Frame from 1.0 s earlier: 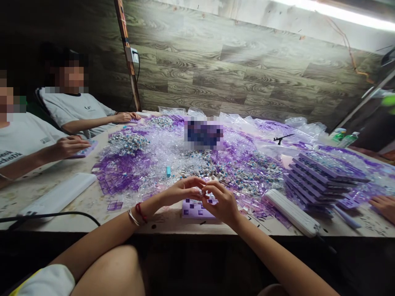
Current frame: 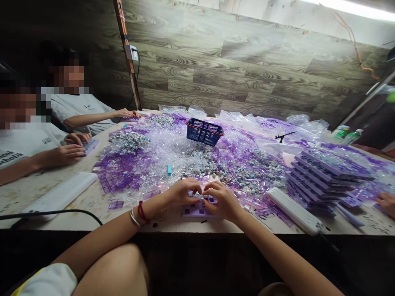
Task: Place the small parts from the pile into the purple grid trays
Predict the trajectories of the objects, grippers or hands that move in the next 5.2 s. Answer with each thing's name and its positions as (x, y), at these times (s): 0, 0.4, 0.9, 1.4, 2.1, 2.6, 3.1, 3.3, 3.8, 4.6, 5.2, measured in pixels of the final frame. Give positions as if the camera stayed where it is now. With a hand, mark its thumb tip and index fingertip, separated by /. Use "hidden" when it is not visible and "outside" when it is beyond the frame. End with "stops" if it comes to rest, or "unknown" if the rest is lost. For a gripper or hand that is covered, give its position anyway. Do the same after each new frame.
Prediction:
purple grid tray: (202, 206) (202, 206) (202, 206) (202, 206) (202, 206) (202, 206) (202, 206) (202, 206) (203, 208) (206, 222) (204, 226)
left hand: (202, 199)/(200, 197) (202, 199)/(201, 197) (201, 199)/(197, 198) (200, 200)/(199, 197) (200, 200)/(198, 201) (200, 200)/(198, 198) (203, 199)/(204, 196) (203, 200)/(206, 191) (201, 202)/(208, 188) (202, 227)/(214, 206) (200, 232)/(210, 202)
right hand: (204, 199)/(202, 198) (204, 198)/(201, 198) (203, 198)/(200, 200) (203, 197)/(200, 186) (202, 199)/(198, 190) (202, 199)/(196, 188) (202, 198)/(200, 189) (202, 199)/(206, 185) (202, 200)/(203, 189) (203, 222)/(196, 208) (199, 225)/(194, 207)

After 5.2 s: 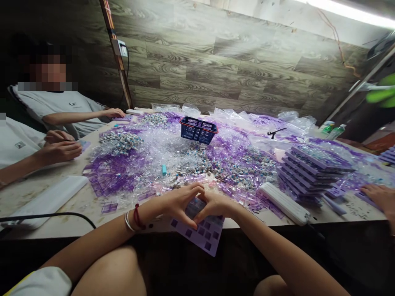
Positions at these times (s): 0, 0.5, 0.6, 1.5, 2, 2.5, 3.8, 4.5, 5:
purple grid tray: (200, 224) (200, 227) (200, 227) (201, 185) (200, 188) (199, 192) (199, 211) stops
left hand: (197, 230)/(205, 200) (200, 230)/(206, 202) (199, 231)/(206, 203) (202, 190)/(199, 175) (200, 188)/(197, 175) (200, 189)/(198, 178) (181, 188)/(183, 187) (195, 189)/(196, 187) (203, 208)/(203, 206)
right hand: (195, 223)/(190, 206) (196, 223)/(188, 199) (196, 223)/(189, 200) (202, 183)/(206, 177) (200, 187)/(202, 179) (200, 187)/(203, 178) (200, 175)/(193, 166) (197, 171)/(194, 169) (202, 171)/(199, 169)

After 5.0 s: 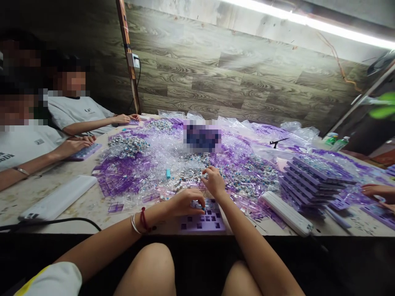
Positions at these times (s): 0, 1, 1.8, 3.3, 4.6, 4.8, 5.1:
small clear plastic part: (204, 175) (206, 204) (204, 204) (204, 204) (209, 203) stops
left hand: (206, 213)/(205, 211) (200, 203)/(204, 203) (199, 201)/(204, 201) (202, 202)/(205, 202) (201, 215)/(207, 199) (202, 216)/(208, 199) (204, 213)/(207, 202)
right hand: (205, 177)/(202, 174) (212, 208)/(205, 209) (206, 209)/(204, 213) (207, 209)/(204, 213) (218, 207)/(208, 200) (217, 207)/(208, 200) (215, 204)/(209, 195)

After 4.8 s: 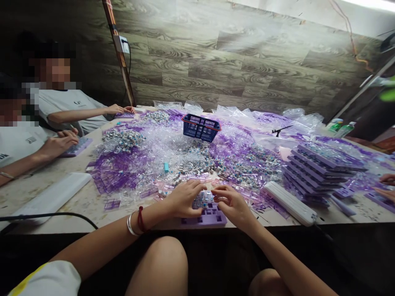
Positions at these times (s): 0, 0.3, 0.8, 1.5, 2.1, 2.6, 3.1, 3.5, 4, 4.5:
left hand: (202, 210)/(208, 192) (204, 207)/(207, 196) (205, 206)/(206, 204) (207, 200)/(205, 202) (206, 200)/(204, 203) (205, 200)/(203, 201) (201, 207)/(207, 190) stops
right hand: (218, 200)/(208, 193) (216, 198)/(208, 188) (215, 196)/(213, 191) (214, 195)/(212, 192) (215, 195)/(213, 192) (215, 196)/(214, 192) (217, 202)/(213, 197) (209, 204)/(207, 203) (206, 204)/(205, 204) (207, 205)/(204, 205)

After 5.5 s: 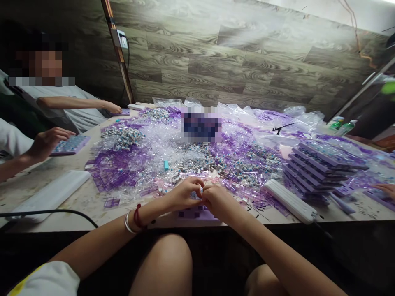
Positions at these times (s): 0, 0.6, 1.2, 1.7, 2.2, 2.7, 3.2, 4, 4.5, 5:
purple grid tray: (200, 206) (200, 206) (201, 207) (204, 192) (203, 191) (203, 190) (196, 206) stops
small clear plastic part: hidden hidden hidden hidden hidden hidden hidden (212, 175) (203, 196) (203, 202)
left hand: (206, 202)/(201, 200) (204, 204)/(200, 204) (201, 206)/(203, 190) (204, 198)/(207, 183) (202, 196)/(206, 175) (201, 193)/(206, 176) (202, 208)/(198, 190) (181, 172)/(187, 173) (194, 175)/(192, 172) (196, 178)/(196, 167)
right hand: (207, 200)/(203, 208) (206, 201)/(202, 210) (205, 198)/(209, 183) (204, 196)/(210, 181) (202, 192)/(209, 180) (201, 191)/(207, 180) (215, 175)/(209, 169) (214, 176)/(211, 175) (208, 201)/(199, 200) (208, 203)/(200, 206)

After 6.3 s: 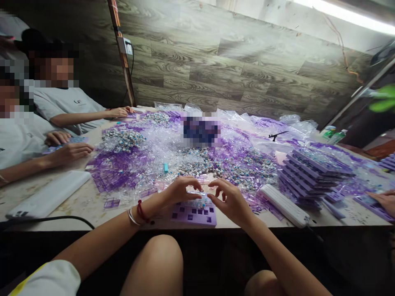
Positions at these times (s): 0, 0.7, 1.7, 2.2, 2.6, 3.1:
right hand: (209, 196)/(207, 192) (208, 204)/(205, 206) (208, 203)/(205, 205) (208, 202)/(204, 204) (208, 202)/(205, 205) (209, 203)/(207, 201)

